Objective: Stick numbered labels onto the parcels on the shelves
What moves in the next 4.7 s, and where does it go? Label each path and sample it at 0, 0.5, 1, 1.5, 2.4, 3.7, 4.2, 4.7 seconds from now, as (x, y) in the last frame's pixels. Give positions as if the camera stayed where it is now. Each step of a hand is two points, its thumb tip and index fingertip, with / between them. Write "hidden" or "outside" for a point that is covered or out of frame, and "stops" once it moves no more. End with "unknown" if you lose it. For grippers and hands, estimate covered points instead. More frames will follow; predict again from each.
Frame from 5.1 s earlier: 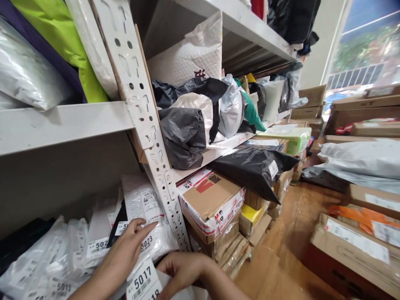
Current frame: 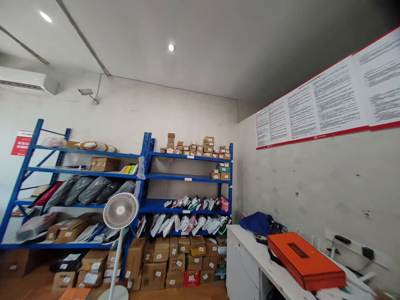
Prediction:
strip of numbered labels: hidden hidden (170, 181) (172, 168) (174, 166) stops
label 5017: hidden hidden (172, 172) (179, 152) stops
label 5018: hidden hidden hidden (174, 163) (176, 157) (180, 150) stops
label 5019: hidden hidden hidden hidden hidden (174, 156) (174, 155) (180, 145)

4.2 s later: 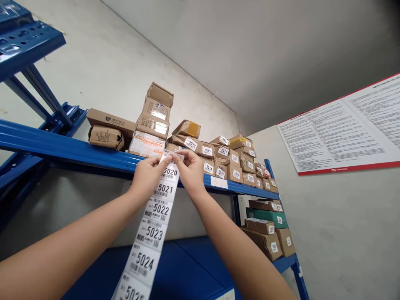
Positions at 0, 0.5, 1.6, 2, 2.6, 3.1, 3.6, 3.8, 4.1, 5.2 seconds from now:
strip of numbered labels: (153, 225) (157, 216) (129, 220) (126, 224) (118, 238) (117, 243) (101, 242) (109, 242) (111, 240) (112, 210)
label 5019: (172, 156) (191, 126) (193, 128) stops
label 5020: hidden (171, 162) (150, 165) (149, 169) (144, 164) (149, 147) stops
label 5021: hidden hidden hidden hidden hidden (140, 171) (134, 160) (139, 159) (141, 154) (145, 120)
left hand: (171, 157)/(168, 167) (174, 164)/(167, 171) (154, 167)/(146, 173) (153, 170)/(146, 178) (145, 164)/(140, 172) (140, 169)/(133, 182) (131, 155)/(132, 170) (140, 157)/(140, 156) (147, 151)/(138, 159) (130, 152)/(129, 164)
right hand: (174, 154)/(175, 154) (196, 122)/(194, 123) (196, 133)/(196, 124) (196, 134)/(194, 130) (151, 161)/(152, 163) (152, 144)/(152, 144) (133, 151)/(135, 150) (137, 154)/(144, 150) (147, 149)/(150, 151) (154, 117)/(149, 126)

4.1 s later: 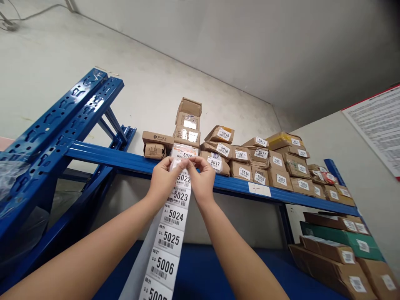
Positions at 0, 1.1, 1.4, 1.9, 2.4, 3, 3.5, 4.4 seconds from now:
strip of numbered labels: (169, 235) (165, 211) (171, 217) (173, 217) (169, 217) (185, 212) (176, 205) (178, 213)
label 5021: (183, 165) (183, 134) (186, 135) stops
label 5022: hidden (184, 148) (184, 152) (184, 158) (184, 160) (192, 150) (193, 121) (191, 122)
left hand: (188, 162)/(180, 168) (174, 163)/(173, 173) (183, 154)/(183, 152) (181, 157)/(180, 164) (183, 157)/(178, 168) (190, 169)/(183, 175) (183, 171)/(183, 176) (183, 169)/(185, 176)
right hand: (187, 159)/(189, 161) (190, 131)/(185, 138) (181, 157)/(185, 151) (192, 135)/(192, 134) (188, 157)/(185, 154) (199, 144)/(199, 145) (195, 121)/(195, 113) (181, 169)/(183, 170)

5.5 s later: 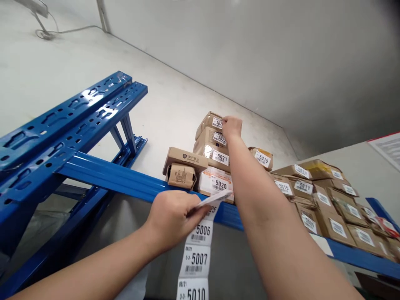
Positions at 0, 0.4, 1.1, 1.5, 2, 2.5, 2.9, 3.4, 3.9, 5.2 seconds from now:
strip of numbered labels: (199, 242) (197, 243) outside outside outside outside outside outside outside outside
flat brown cardboard box: (186, 158) (186, 158) (186, 158) (186, 158) (186, 158) (186, 158) (186, 158) (186, 158) (184, 153) (195, 161)
label 5024: hidden hidden (242, 226) (212, 220) (175, 176) (178, 176) (180, 176) stops
label 5025: hidden hidden hidden hidden (173, 219) (177, 194) (187, 195) (206, 151) (189, 154) (198, 201)
left hand: (209, 204)/(195, 217) (205, 205)/(190, 221) (232, 235)/(229, 259) (204, 216)/(181, 252) (173, 227)/(165, 233) (176, 200)/(173, 191) (185, 202)/(184, 205) (180, 174)/(150, 206) (172, 156)/(184, 143) (179, 204)/(183, 199)
right hand: (225, 122)/(219, 121) (224, 124)/(222, 118) (251, 237)/(248, 220) (220, 218)/(217, 217) (182, 172)/(179, 173) (186, 184)/(181, 175) (195, 197)/(193, 187) (210, 150)/(209, 152) (194, 151)/(196, 145) (202, 208)/(188, 194)

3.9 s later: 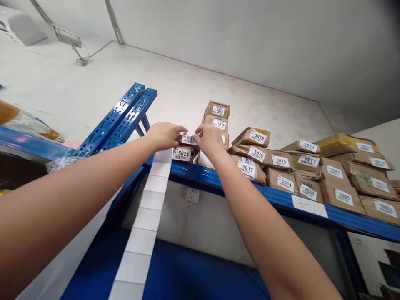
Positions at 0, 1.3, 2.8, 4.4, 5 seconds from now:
strip of numbered labels: (147, 217) (128, 228) outside hidden hidden
flat brown cardboard box: (186, 138) (188, 140) (208, 151) hidden hidden
label 5025: (189, 138) (189, 163) (209, 150) hidden hidden
left hand: (177, 141)/(186, 130) (179, 166)/(182, 165) (212, 195)/(205, 189) unknown
right hand: (194, 136)/(195, 132) (195, 170)/(187, 163) outside/(211, 250) unknown

